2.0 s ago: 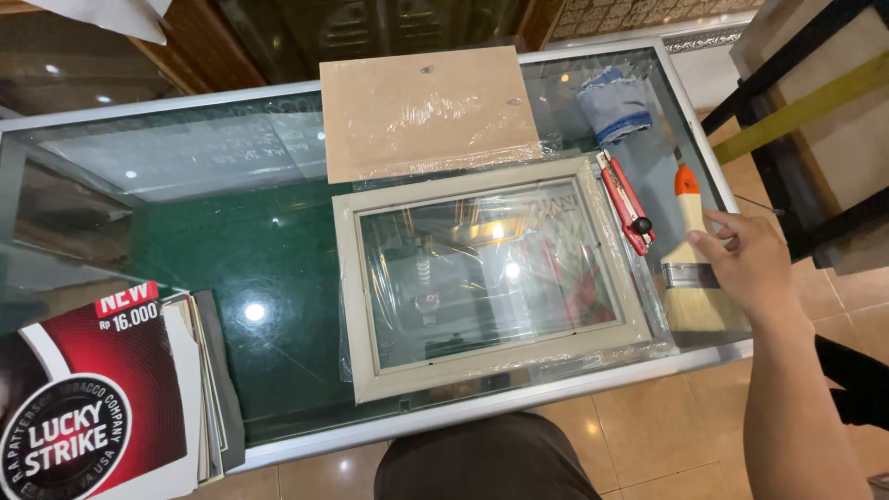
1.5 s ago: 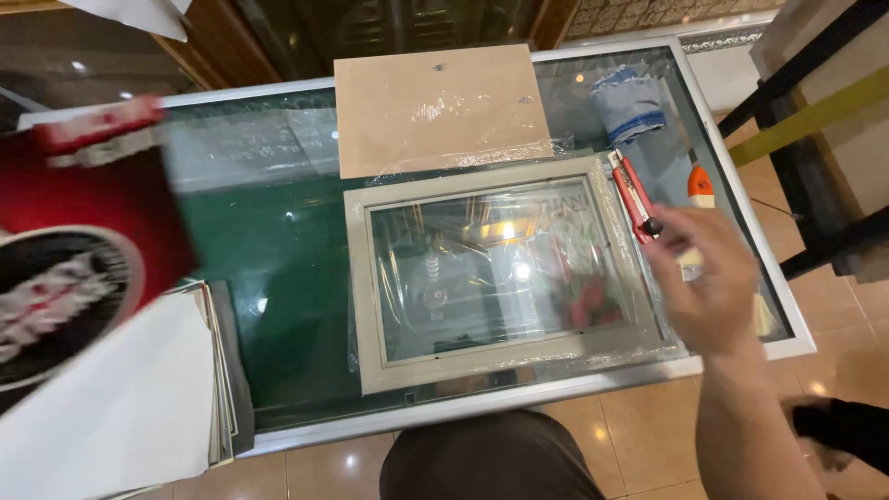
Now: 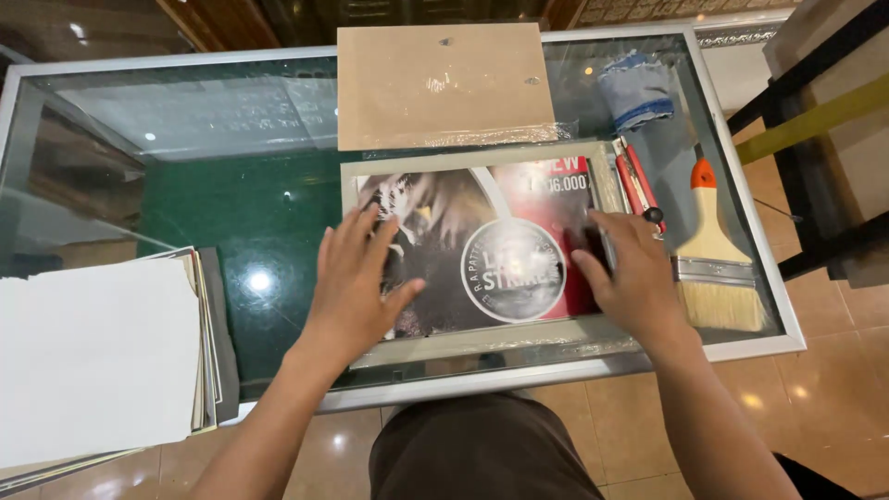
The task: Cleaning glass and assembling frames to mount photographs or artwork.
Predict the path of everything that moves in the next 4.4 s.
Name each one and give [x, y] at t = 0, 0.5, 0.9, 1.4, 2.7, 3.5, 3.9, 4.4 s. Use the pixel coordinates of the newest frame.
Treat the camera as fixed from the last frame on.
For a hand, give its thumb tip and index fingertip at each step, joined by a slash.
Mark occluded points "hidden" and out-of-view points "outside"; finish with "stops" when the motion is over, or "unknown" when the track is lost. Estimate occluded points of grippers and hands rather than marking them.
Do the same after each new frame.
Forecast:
clear plastic film: [447, 103] [447, 103] [447, 103] [447, 103] [459, 112] [493, 261] [488, 248] [488, 252]
left hand: [413, 284]/[384, 218] [472, 250]/[451, 192] [489, 270]/[460, 195] [477, 249]/[456, 194] [407, 107]/[390, 79] [386, 285]/[394, 276] [519, 380]/[514, 277] [515, 357]/[503, 306]
right hand: [579, 255]/[595, 213] [518, 237]/[527, 190] [495, 257]/[509, 191] [499, 252]/[508, 190] [519, 127]/[530, 80] [593, 262]/[593, 244] [524, 361]/[510, 279] [517, 352]/[515, 306]

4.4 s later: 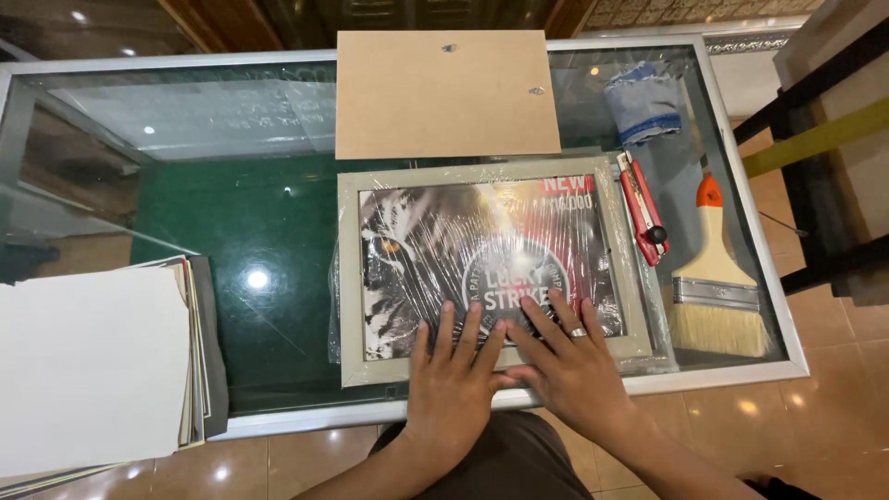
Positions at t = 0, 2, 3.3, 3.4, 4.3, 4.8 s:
clear plastic film: [486, 267] [491, 286] hidden hidden hidden hidden
brown backing board: [446, 92] hidden [493, 275] stops
left hand: [513, 377]/[501, 324] [501, 387]/[511, 340] [509, 383]/[513, 341] [509, 383]/[511, 341] [444, 350]/[427, 295] [437, 333]/[407, 278]

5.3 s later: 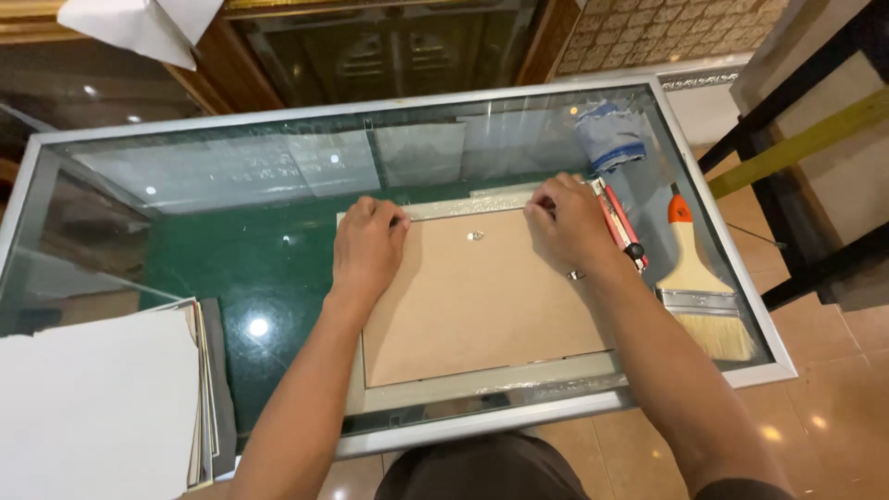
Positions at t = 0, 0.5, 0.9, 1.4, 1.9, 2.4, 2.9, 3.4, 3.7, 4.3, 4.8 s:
left hand: [406, 220]/[399, 216] [401, 219]/[391, 218] [397, 220]/[387, 221] [353, 281]/[338, 287] [362, 290]/[358, 297] [386, 386]/[383, 379] [411, 376]/[405, 376] [364, 310]/[354, 315] [357, 298]/[340, 300] [371, 230]/[367, 223] [391, 223]/[391, 229]
right hand: [530, 205]/[536, 201] [537, 207]/[539, 205] [536, 208]/[540, 205] [585, 257]/[598, 259] [585, 261]/[589, 261] [574, 363]/[573, 354] [564, 358]/[565, 350] [585, 274]/[594, 272] [583, 263]/[594, 266] [549, 214]/[550, 203] [528, 213]/[528, 206]

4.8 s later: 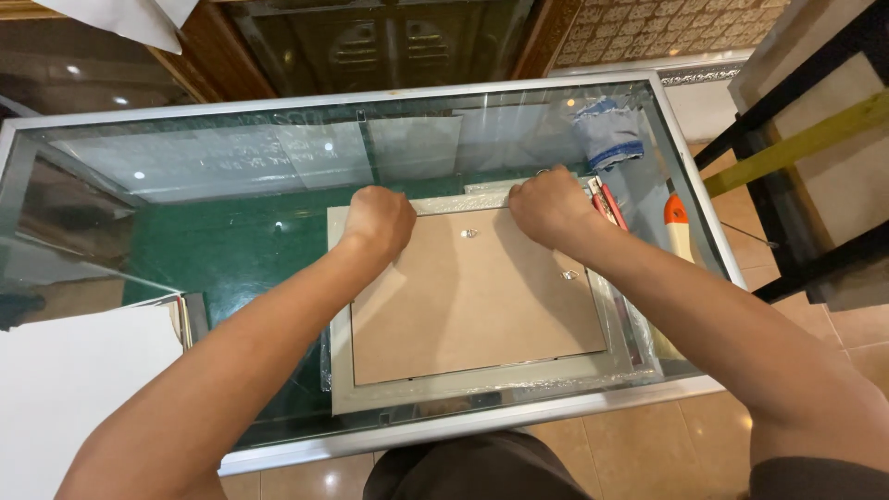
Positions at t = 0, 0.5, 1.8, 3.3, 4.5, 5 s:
white picture frame with Capitol picture: [472, 292] [472, 292] [472, 292] [493, 365] [464, 374] [456, 392]
left hand: [390, 221]/[390, 227] [371, 215]/[369, 207] [352, 301]/[341, 304] [324, 332]/[288, 346] [283, 355]/[239, 366] [269, 367]/[217, 357]
right hand: [532, 213]/[532, 206] [566, 209]/[569, 201] [582, 279]/[599, 272] [637, 298]/[657, 293] [672, 388]/[631, 375] [713, 342]/[649, 332]

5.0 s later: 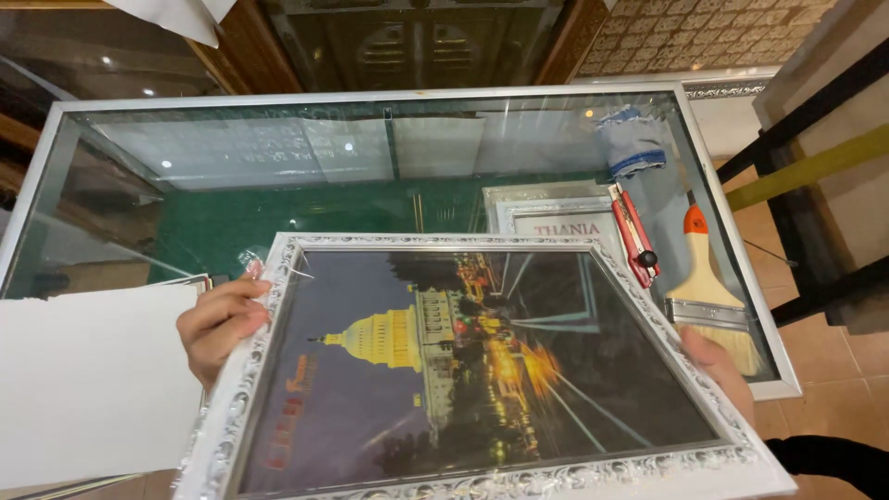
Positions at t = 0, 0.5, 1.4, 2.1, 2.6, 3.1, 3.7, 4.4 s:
brown backing board: hidden [492, 268] [389, 271] [135, 161] [145, 166] [144, 163] [175, 161] [175, 161]
white picture frame with Capitol picture: [465, 358] [492, 268] [388, 272] [135, 162] [145, 168] [144, 164] [181, 163] [181, 163]
white picture frame with tulip insert: [563, 229] [563, 229] [563, 229] [563, 229] [563, 229] [563, 229] [563, 229] [586, 276]
left hand: [290, 326]/[243, 312] [331, 275]/[296, 255] [389, 371]/[409, 366] [135, 230]/[153, 227] [137, 227]/[147, 218] [136, 226]/[155, 233] [372, 200]/[342, 197] [456, 203]/[439, 176]
right hand: [718, 335]/[655, 322] [679, 272]/[660, 255] [542, 254]/[523, 255] [602, 459]/[589, 469] [621, 403]/[605, 409] [624, 379]/[609, 384] [627, 371]/[612, 375] [623, 365]/[622, 347]

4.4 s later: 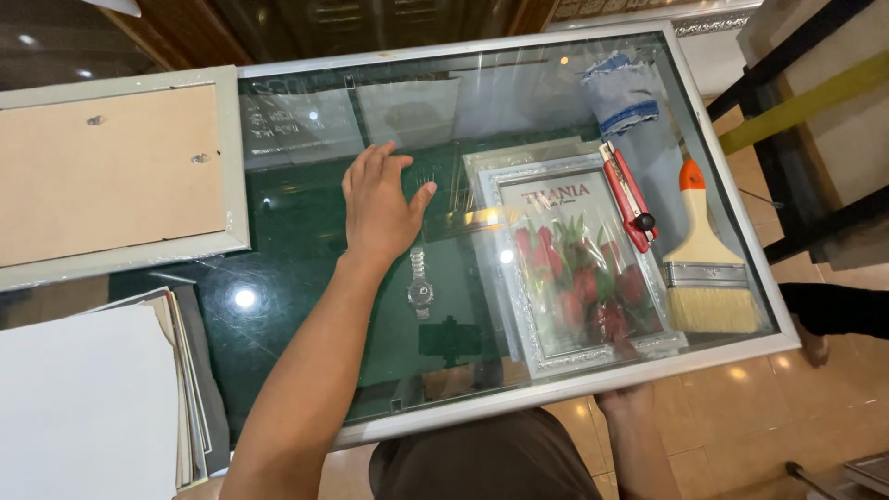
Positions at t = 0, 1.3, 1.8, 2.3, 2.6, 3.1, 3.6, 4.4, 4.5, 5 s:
white picture frame with tulip insert: [574, 260] hidden hidden hidden [564, 294] [439, 279] [457, 277] stops
red utility knife: [628, 197] [628, 197] [628, 197] [628, 197] [628, 197] [628, 197] [628, 197] [604, 187] [606, 186] [501, 220]
left hand: [428, 189]/[406, 161] [440, 183]/[405, 142] [438, 181]/[403, 140] [452, 173]/[434, 146] [392, 233]/[420, 214] [290, 291]/[296, 248] [298, 305]/[320, 251] [390, 427]/[306, 313] [396, 421]/[317, 324] [402, 396]/[307, 317]

